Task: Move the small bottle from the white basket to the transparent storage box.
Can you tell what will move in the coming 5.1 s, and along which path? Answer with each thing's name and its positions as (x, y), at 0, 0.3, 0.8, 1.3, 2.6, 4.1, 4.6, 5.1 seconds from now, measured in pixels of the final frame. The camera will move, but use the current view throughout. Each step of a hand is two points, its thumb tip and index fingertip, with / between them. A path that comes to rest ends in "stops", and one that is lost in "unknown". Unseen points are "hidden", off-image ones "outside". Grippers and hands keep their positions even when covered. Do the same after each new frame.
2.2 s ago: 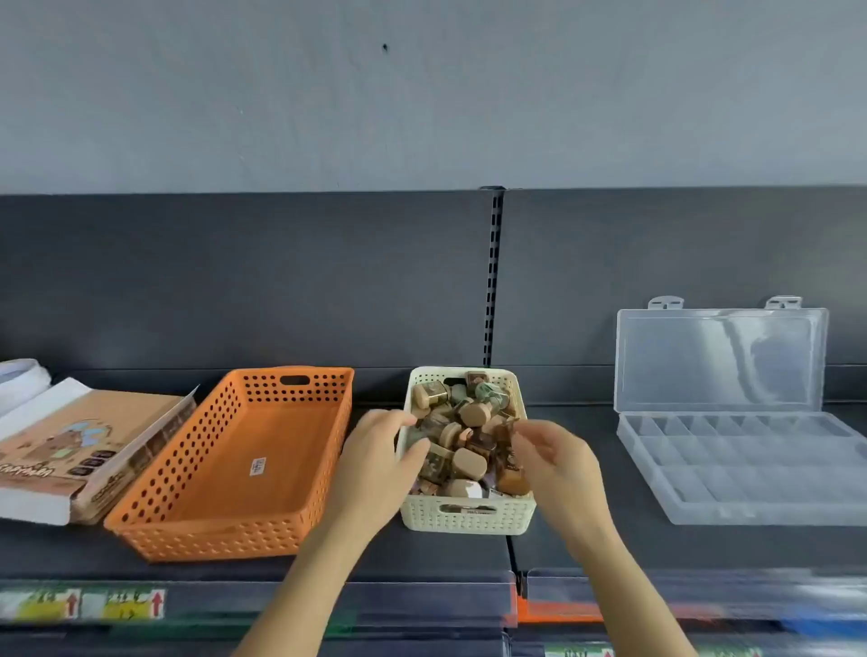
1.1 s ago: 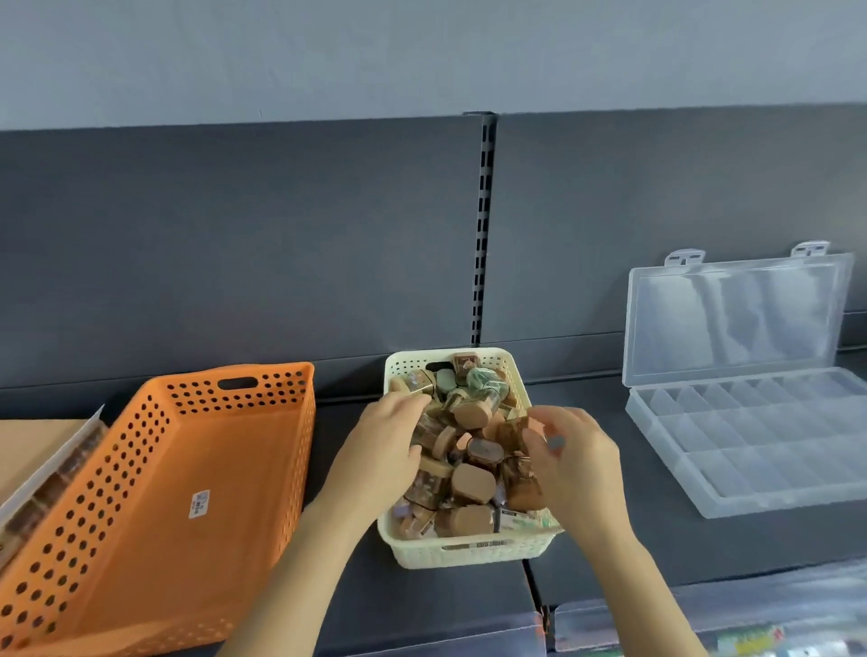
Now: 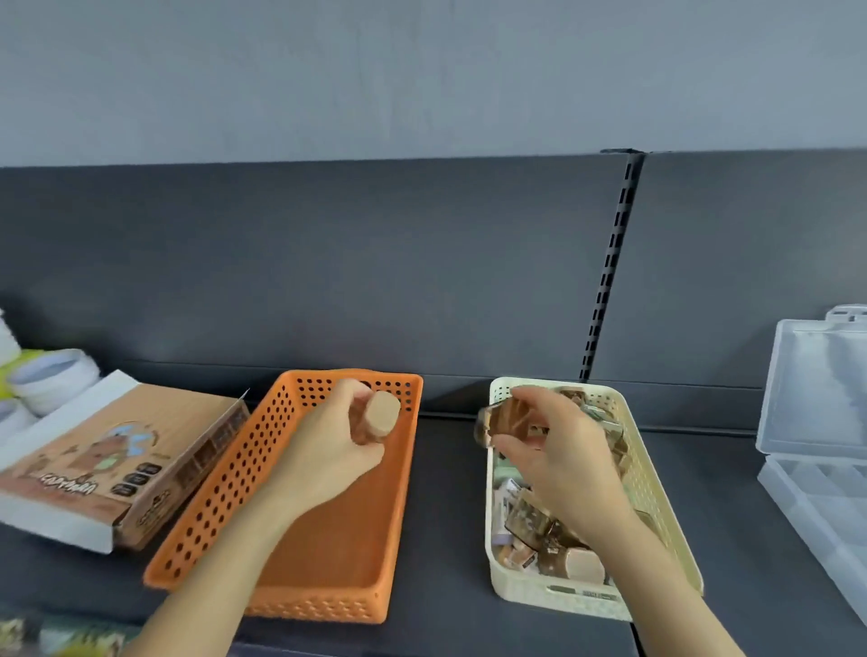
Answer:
small amber bottle with tan lid: (377, 416) (325, 419) (323, 443) (313, 449) stops
small brown bottle with brown lid: (504, 421) (393, 419) (364, 446) hidden hidden (366, 444) stops
small amber bottle with beige lid: hidden hidden hidden hidden (361, 444) (299, 493) stops
small brown bottle with tan lid: hidden hidden hidden hidden (427, 436) (361, 483) stops
small amber bottle with tan lid: hidden hidden hidden hidden hidden (585, 529) (585, 524) (479, 438)
small dark brown bottle: hidden hidden hidden hidden hidden (595, 495) (601, 493) (575, 462)
left hand: (381, 447)/(383, 404) (335, 449)/(347, 403) (323, 472)/(333, 421) (463, 446)/(473, 385) (369, 458)/(379, 429) (560, 536)/(571, 482) (576, 528)/(588, 501) (475, 452)/(482, 420)
right hand: (495, 433)/(503, 388) (380, 435)/(381, 404) (360, 453)/(367, 439) (509, 411)/(510, 386) (423, 451)/(414, 414) (621, 505)/(618, 468) (621, 514)/(599, 470) (592, 454)/(579, 442)

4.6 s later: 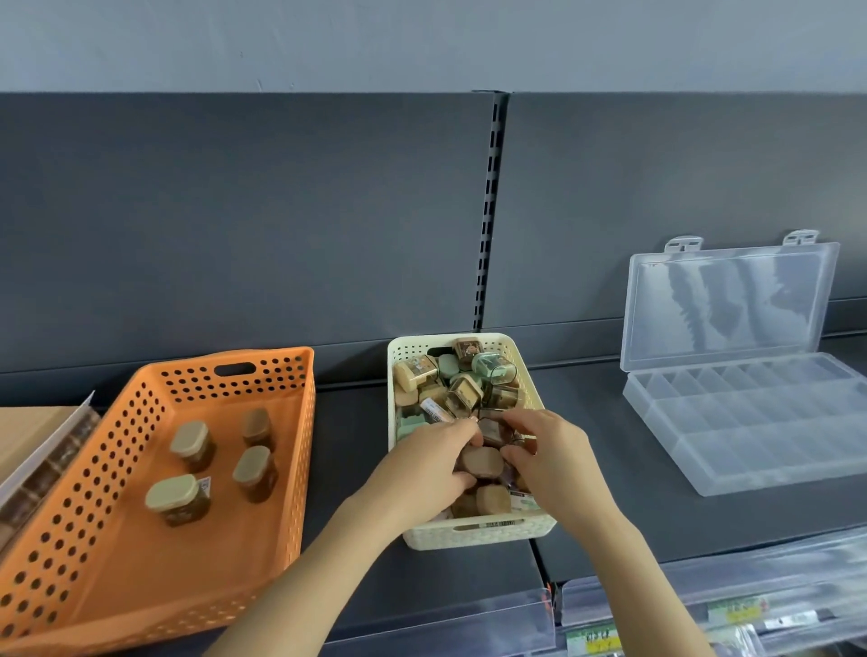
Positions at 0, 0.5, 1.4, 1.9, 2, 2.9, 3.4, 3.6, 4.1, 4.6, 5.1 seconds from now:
small amber bottle with tan lid: (482, 463) (373, 400) (198, 394) (193, 412) stops
small dark brown bottle: (496, 432) (470, 407) (257, 400) (257, 410) (259, 412) (271, 406) stops
small amber bottle with beige lid: (465, 394) (465, 394) (465, 394) (465, 394) (465, 394) (465, 394) (468, 392) (467, 389) (417, 384) (220, 424) (172, 463)
small brown bottle with brown lid: hidden hidden (530, 467) (530, 467) (530, 467) (530, 467) (532, 469) (531, 466) (515, 427) (334, 427) (233, 434)
left hand: (475, 469)/(484, 442) (369, 415)/(374, 382) (176, 398)/(182, 378) (192, 405)/(190, 365) (196, 407)/(192, 362) (469, 445)/(464, 391) (473, 403)/(474, 370) (474, 394)/(464, 371) (428, 388)/(414, 362) (219, 431)/(208, 387) (165, 481)/(157, 423)
right hand: (514, 447)/(492, 411) (482, 397)/(470, 388) (237, 406)/(234, 387) (243, 414)/(236, 404) (244, 410)/(239, 389) (495, 408)/(491, 385) (515, 448)/(499, 410) (514, 458)/(503, 424) (505, 436)/(495, 420) (327, 406)/(317, 411) (222, 428)/(219, 418)

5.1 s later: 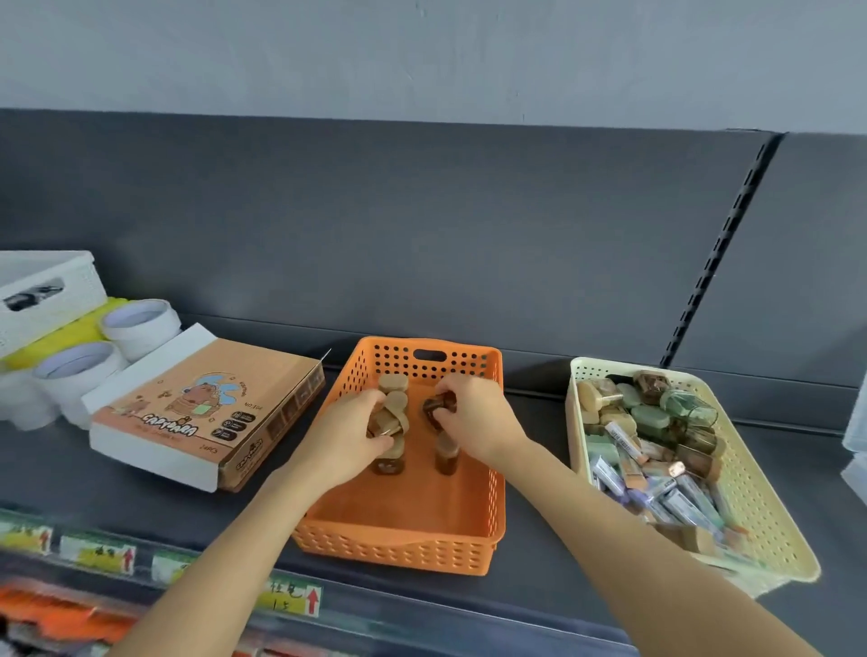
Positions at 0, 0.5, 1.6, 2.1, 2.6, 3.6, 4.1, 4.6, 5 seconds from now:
small brown bottle with brown lid: (439, 409) (445, 429) stops
small brown bottle with tan lid: (688, 539) hidden (689, 538) (649, 417) (565, 388) (370, 465) (366, 468) stops
small green bottle with mint lid: (688, 408) (688, 408) (688, 408) (688, 400) (657, 387) (420, 444) (416, 453) (412, 462) (412, 462)
left hand: (392, 434)/(388, 385) (418, 418)/(409, 367) (663, 534)/(720, 527) (653, 437)/(663, 405) (582, 407)/(569, 351) (383, 490)/(379, 444) (453, 445)/(449, 391) (632, 456)/(627, 409) (645, 426)/(639, 391)
right hand: (442, 401)/(436, 392) (458, 401)/(452, 386) (734, 466)/(725, 447) (691, 397)/(694, 386) (657, 386)/(649, 353) (418, 456)/(413, 431) (494, 412)/(483, 374) (689, 442)/(681, 405) (709, 443)/(697, 410)

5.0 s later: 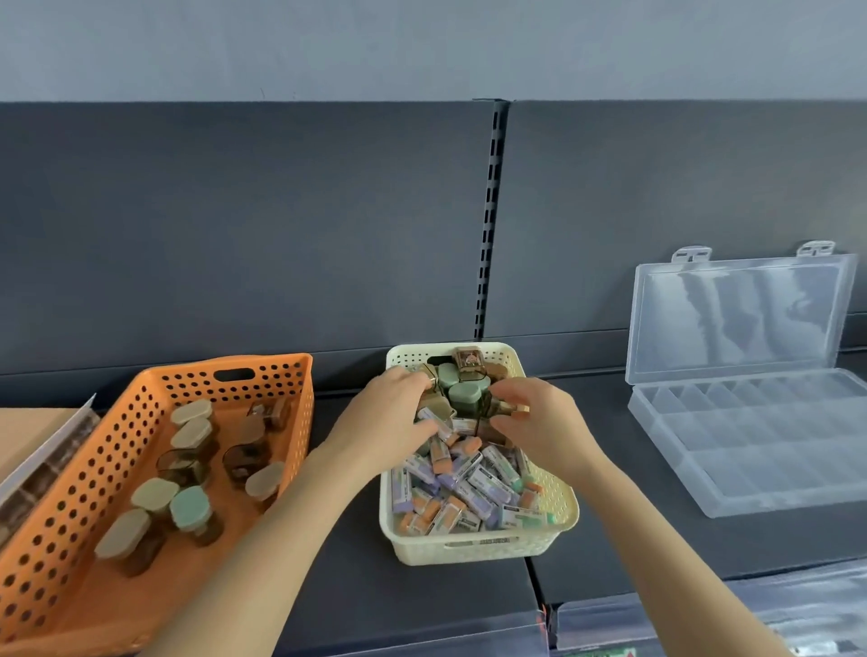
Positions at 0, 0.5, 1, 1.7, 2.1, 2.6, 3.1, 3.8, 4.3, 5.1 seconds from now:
small amber bottle with beige lid: (417, 381) (422, 381) (397, 360) (214, 414) (162, 451) (158, 455) stops
small brown bottle with printed label: (469, 362) (469, 362) (458, 358) (297, 379) (235, 427) stops
small amber bottle with beige lid: hidden hidden hidden hidden hidden hidden (428, 403) (437, 403) (431, 385) (422, 357)
small brown bottle with brown lid: hidden hidden hidden hidden hidden hidden (496, 404) (494, 405) (493, 406) (490, 379)
left hand: (437, 412)/(434, 376) (418, 390)/(417, 365) (396, 368)/(393, 331) (209, 422)/(214, 382) (156, 459)/(169, 413) (250, 420)/(243, 365) (407, 411)/(410, 368) (442, 400)/(448, 376) (434, 409)/(455, 397) (416, 358)/(425, 336)
right hand: (499, 414)/(489, 382) (494, 405)/(478, 377) (451, 357)/(469, 352) (280, 398)/(289, 364) (227, 439)/(222, 417) (310, 401)/(316, 355) (488, 423)/(478, 377) (492, 436)/(481, 400) (493, 423)/(475, 386) (482, 376)/(478, 368)

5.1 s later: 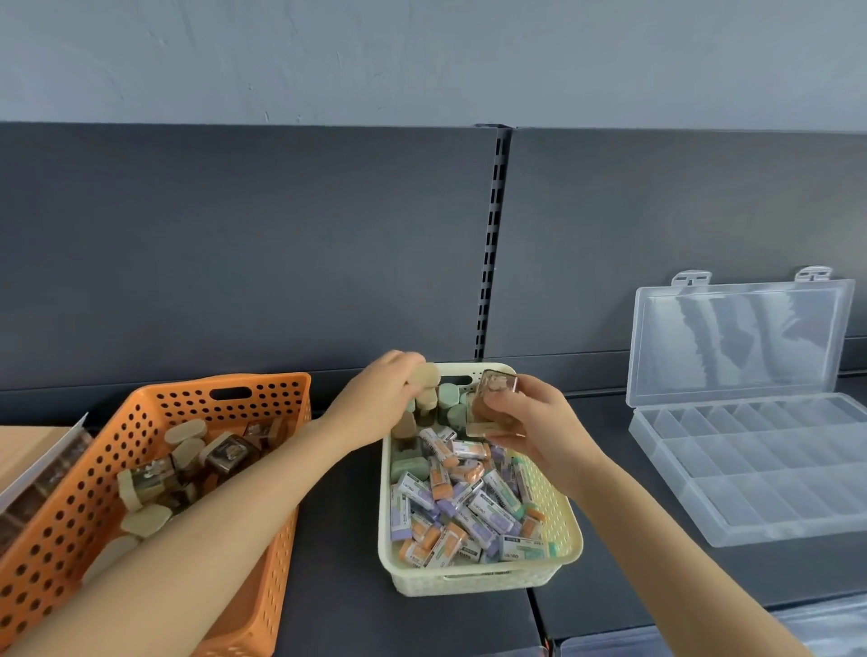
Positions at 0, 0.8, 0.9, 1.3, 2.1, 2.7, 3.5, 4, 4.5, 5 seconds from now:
small amber bottle with beige lid: (423, 378) (126, 481) (116, 492) (125, 515) (136, 527) stops
small brown bottle with brown lid: (493, 404) (204, 455) (197, 466) (188, 472) (226, 550) stops
small brown bottle with tan lid: (404, 427) (404, 427) (404, 427) (404, 427) (404, 427) (410, 425) (417, 423) (388, 398) (191, 458) (156, 491)
small green bottle with mint lid: hidden (436, 428) (436, 428) (436, 428) (452, 419) (461, 414) (472, 402) (449, 387) (259, 433) (237, 462)
left hand: (417, 379)/(427, 357) (148, 488)/(154, 449) (139, 503)/(144, 462) (152, 511)/(151, 454) (328, 446)/(327, 394) (418, 417)/(424, 386) (418, 425)/(435, 405) (407, 405)/(408, 379) (211, 464)/(221, 429) (184, 491)/(193, 433)
right hand: (484, 399)/(480, 391) (197, 468)/(212, 404) (187, 489)/(195, 424) (220, 505)/(203, 457) (400, 425)/(394, 374) (470, 413)/(459, 397) (476, 401)/(475, 404) (454, 383)/(449, 368) (259, 430)/(248, 409) (225, 463)/(221, 443)

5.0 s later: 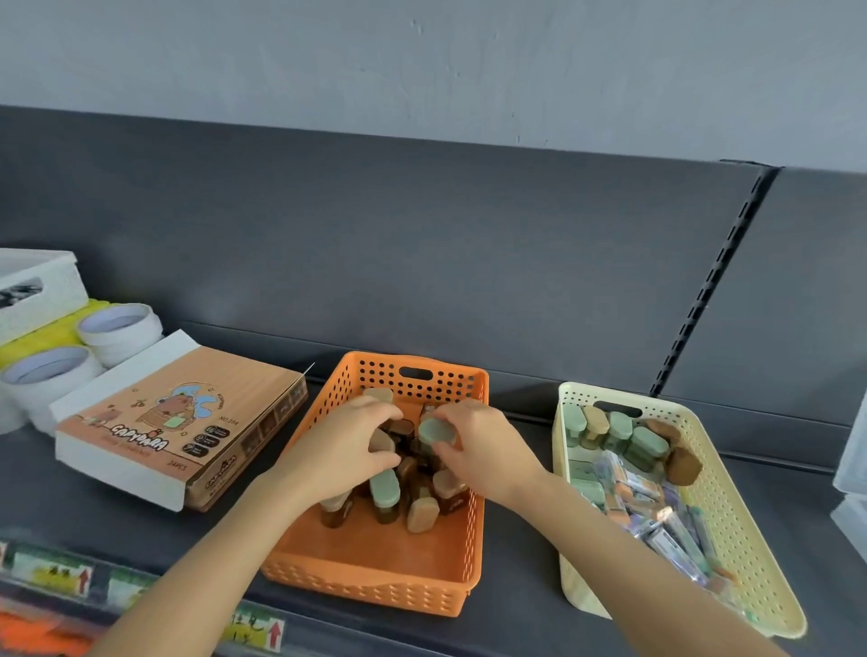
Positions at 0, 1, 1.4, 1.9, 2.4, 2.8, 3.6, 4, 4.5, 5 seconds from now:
small green bottle with mint lid: (585, 481) (591, 491) (602, 451) (600, 434) (566, 410) (445, 423) (402, 446) (418, 480) stops
small green bottle with mint lid: (648, 447) (648, 447) (646, 441) (631, 427) (615, 412) (499, 428) (442, 448) stops
left hand: (402, 448)/(409, 400) (601, 491)/(599, 462) (620, 450)/(618, 420) (607, 419)/(604, 400) (566, 392)/(571, 376) (446, 402)/(442, 379) (419, 449)/(420, 392) (457, 434)/(453, 375) (612, 441)/(606, 385) (589, 431)/(587, 416)
right hand: (437, 434)/(430, 415) (681, 468)/(674, 456) (666, 452)/(661, 441) (656, 443)/(651, 424) (620, 422)/(626, 397) (494, 441)/(494, 410) (440, 450)/(439, 430) (513, 431)/(518, 395) (650, 463)/(646, 449) (626, 427)/(619, 415)

